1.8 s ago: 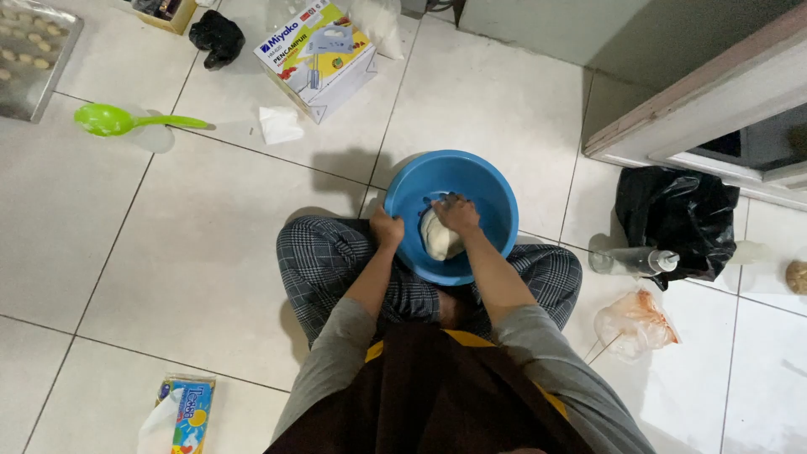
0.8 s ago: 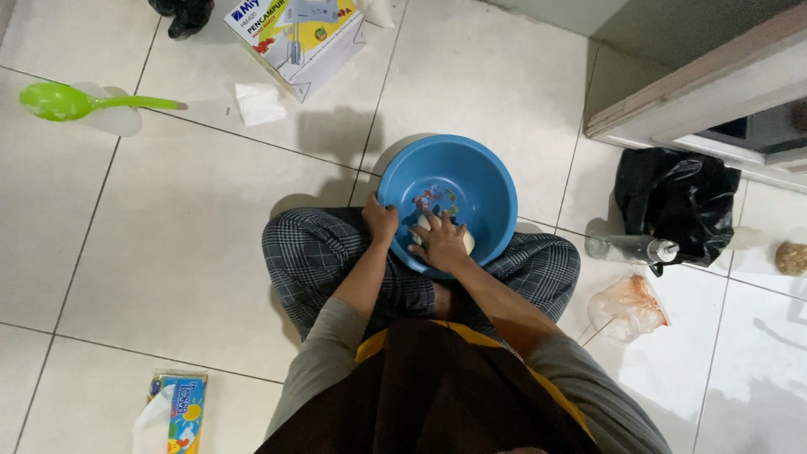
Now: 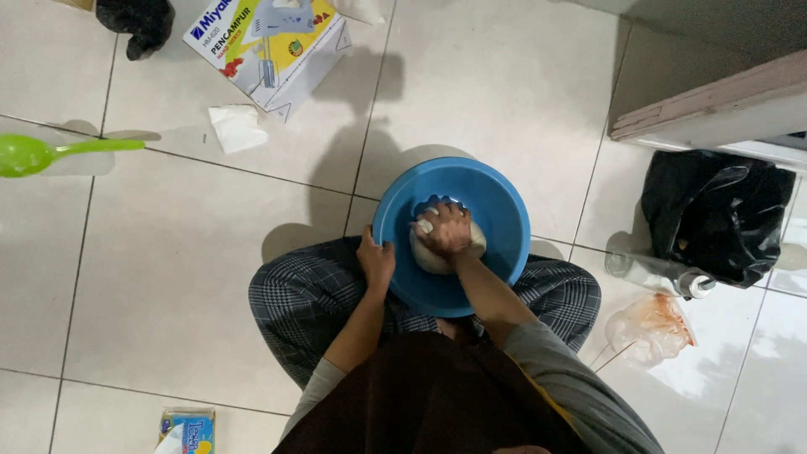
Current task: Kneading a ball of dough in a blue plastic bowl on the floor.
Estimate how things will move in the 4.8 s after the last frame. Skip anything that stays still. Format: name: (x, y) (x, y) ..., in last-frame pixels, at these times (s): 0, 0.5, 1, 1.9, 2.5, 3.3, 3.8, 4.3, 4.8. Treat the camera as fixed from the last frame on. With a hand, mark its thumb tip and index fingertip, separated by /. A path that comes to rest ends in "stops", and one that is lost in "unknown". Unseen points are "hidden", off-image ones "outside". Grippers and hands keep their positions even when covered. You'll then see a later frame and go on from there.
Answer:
ball of white dough: (445, 245) (445, 230) (436, 253) (436, 224) (439, 238) (427, 247) (431, 232) (430, 232) (425, 248)
blue plastic bowl: (451, 236) (452, 236) (449, 229) (442, 221) (445, 224) (448, 229) (444, 242) (438, 246) (438, 246)
left hand: (387, 242)/(375, 226) (386, 241)/(375, 229) (383, 229)/(368, 213) (378, 229)/(361, 210) (379, 230)/(359, 213) (384, 239)/(367, 222) (381, 253)/(363, 236) (410, 262)/(407, 261) outside
right hand: (415, 224)/(423, 218) (427, 196)/(431, 196) (425, 254)/(434, 221) (437, 239)/(460, 223) (421, 214)/(435, 192) (404, 246)/(415, 227) (413, 205)/(428, 200) (417, 201)/(433, 196) (419, 234)/(426, 223)

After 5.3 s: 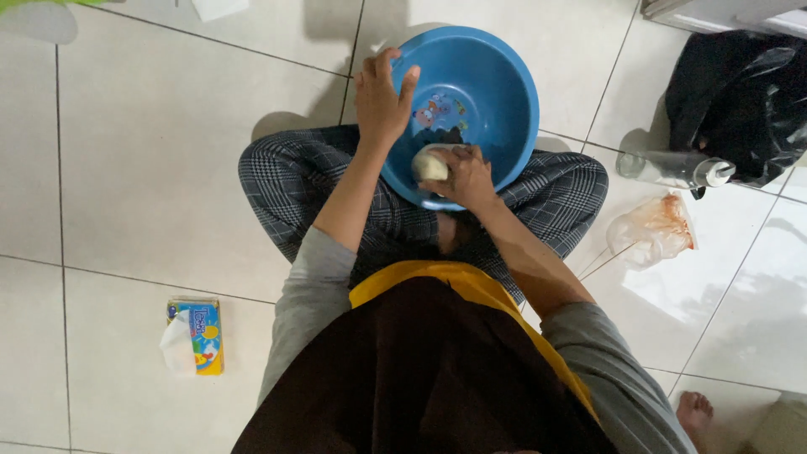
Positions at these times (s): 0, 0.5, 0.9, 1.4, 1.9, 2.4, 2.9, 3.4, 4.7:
ball of white dough: (438, 165) (440, 151) (437, 132) (447, 105) (430, 132) (427, 135) (450, 114) (440, 116) (427, 143)
blue plastic bowl: (455, 119) (463, 136) (456, 134) (455, 108) (453, 108) (446, 111) (445, 115) (442, 118) (438, 144)
left hand: (417, 71)/(399, 55) (434, 64)/(407, 70) (402, 83)/(377, 73) (392, 135)/(366, 125) (391, 64)/(375, 66) (372, 98)/(362, 91) (385, 91)/(364, 84) (385, 64)/(364, 62) (374, 61)/(379, 99)
right hand: (423, 190)/(432, 151) (412, 143)/(420, 123) (407, 94)/(429, 98) (488, 96)/(476, 107) (469, 101)/(472, 109) (418, 129)/(434, 110) (457, 100)/(484, 111) (424, 91)/(445, 75) (398, 108)/(412, 116)

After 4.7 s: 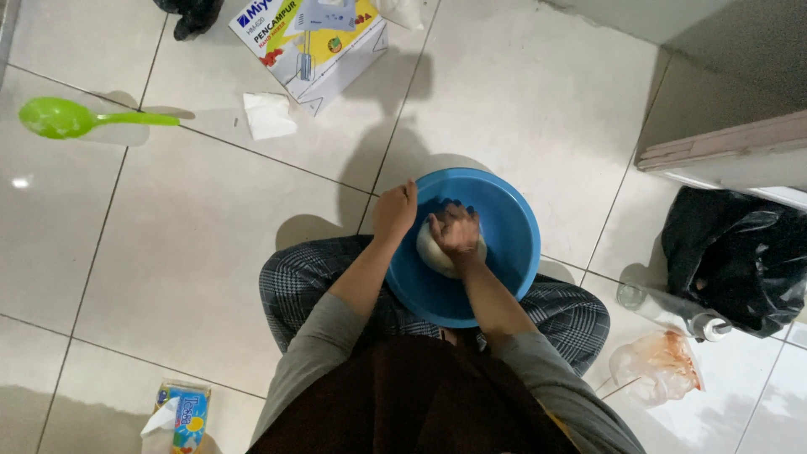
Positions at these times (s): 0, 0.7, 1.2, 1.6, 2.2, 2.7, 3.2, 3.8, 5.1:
ball of white dough: (449, 247) (453, 233) (447, 262) (455, 277) (463, 272) (461, 265) (461, 247) (464, 245) (470, 231)
blue plastic bowl: (459, 247) (465, 239) (464, 228) (466, 232) (471, 235) (475, 245) (473, 250) (476, 239) (474, 220)
left hand: (408, 178)/(409, 207) (419, 193)/(399, 189) (410, 193)/(391, 181) (409, 198)/(393, 187) (416, 200)/(401, 191) (423, 203)/(403, 194) (418, 211)/(405, 202) (415, 208)/(400, 193) (414, 192)/(403, 179)
right hand: (426, 216)/(437, 220) (440, 200)/(446, 191) (436, 247)/(451, 240) (454, 278)/(457, 267) (415, 278)/(437, 256) (423, 240)/(438, 236) (435, 206)/(445, 213) (448, 203)/(457, 203) (480, 240)/(495, 231)

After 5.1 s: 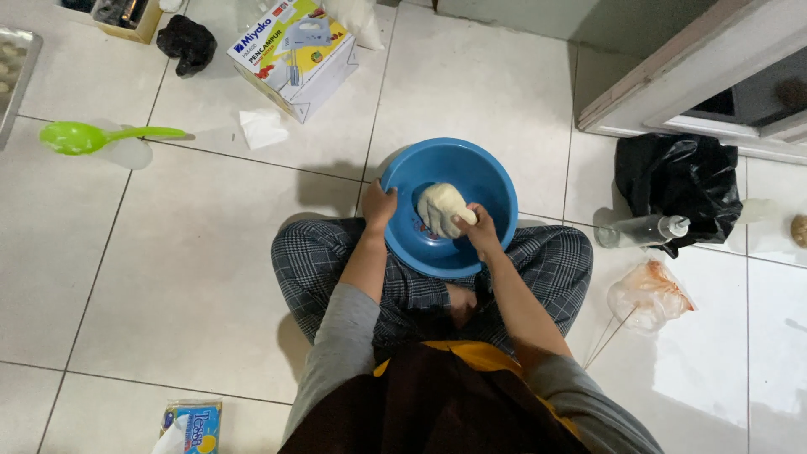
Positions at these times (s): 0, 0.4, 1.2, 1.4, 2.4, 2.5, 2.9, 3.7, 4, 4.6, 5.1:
ball of white dough: (444, 209) (437, 208) (432, 230) (435, 238) (434, 223) (436, 221) (439, 220) (446, 254) (445, 240) (442, 232) (442, 231)
blue plastic bowl: (448, 208) (447, 209) (448, 217) (449, 216) (450, 230) (450, 229) (451, 223) (447, 217) (452, 212) (456, 224) (456, 232)
left hand: (392, 188)/(382, 182) (391, 188)/(380, 183) (394, 192)/(386, 192) (394, 195)/(382, 194) (393, 208)/(380, 205) (392, 205)/(381, 203) (394, 202)/(383, 196) (391, 197)/(376, 189) (395, 194)/(382, 186) (401, 203)/(386, 196) (397, 210)/(385, 204)
right hand: (454, 215)/(466, 208) (420, 200)/(437, 174) (411, 238)/(429, 228) (404, 245)/(401, 215) (411, 188)/(418, 200) (420, 182)/(425, 195) (444, 180)/(441, 188) (428, 255)/(440, 242) (414, 247)/(427, 212) (414, 212)/(427, 213) (420, 197)/(432, 204)

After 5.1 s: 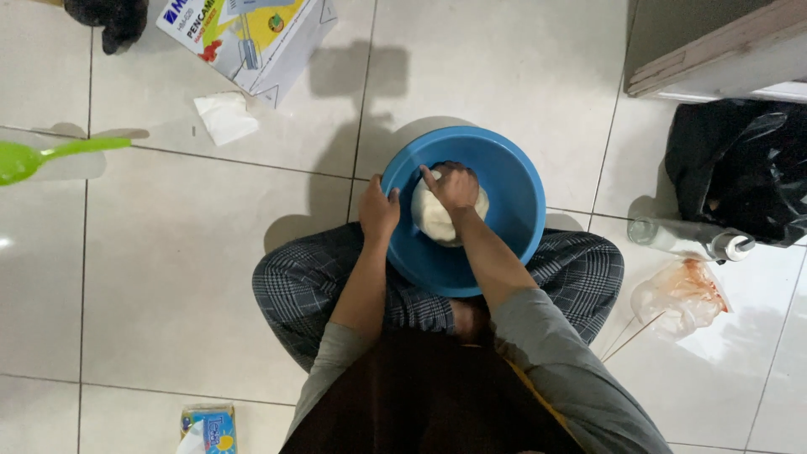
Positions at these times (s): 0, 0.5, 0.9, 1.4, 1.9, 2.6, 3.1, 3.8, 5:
ball of white dough: (446, 208) (452, 224) (465, 252) (459, 202) (458, 198) (455, 211) (457, 215) (456, 195) (460, 249)
blue plastic bowl: (462, 211) (463, 199) (463, 188) (463, 187) (465, 191) (465, 195) (466, 196) (464, 193) (465, 205)
right hand: (420, 169)/(434, 173) (426, 197)/(445, 198) (476, 227)/(487, 239) (466, 256)/(450, 250) (490, 158)/(488, 151) (448, 209)/(474, 186) (461, 192)/(467, 185) (464, 239)/(445, 221) (434, 266)/(452, 239)

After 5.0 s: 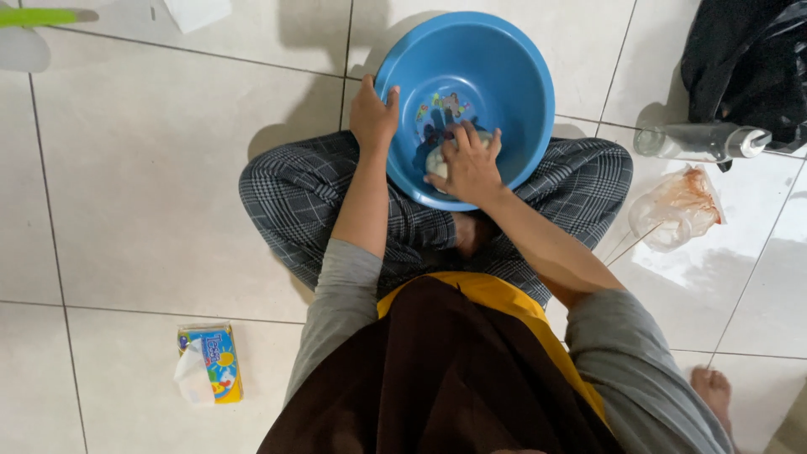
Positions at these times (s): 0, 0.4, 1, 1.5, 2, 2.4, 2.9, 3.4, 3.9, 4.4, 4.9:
ball of white dough: (456, 158) (455, 148) (453, 109) (460, 128) (444, 121) (433, 131) (443, 148) (445, 124) (443, 102) (449, 105) (428, 104)
left hand: (393, 90)/(373, 82) (393, 91)/(367, 86) (389, 98)/(375, 93) (390, 94)/(381, 94) (388, 85)/(371, 71) (385, 69)/(373, 78) (384, 67)/(373, 79) (389, 70)/(371, 78) stops
right hand: (429, 177)/(447, 147) (417, 164)/(433, 140) (419, 62)/(428, 76) (421, 118)/(430, 113) (492, 66)/(475, 72) (399, 103)/(403, 105) (430, 173)/(444, 144) (413, 118)/(428, 94) (419, 68)/(435, 67) (479, 85)/(506, 63) (436, 37)/(444, 58)

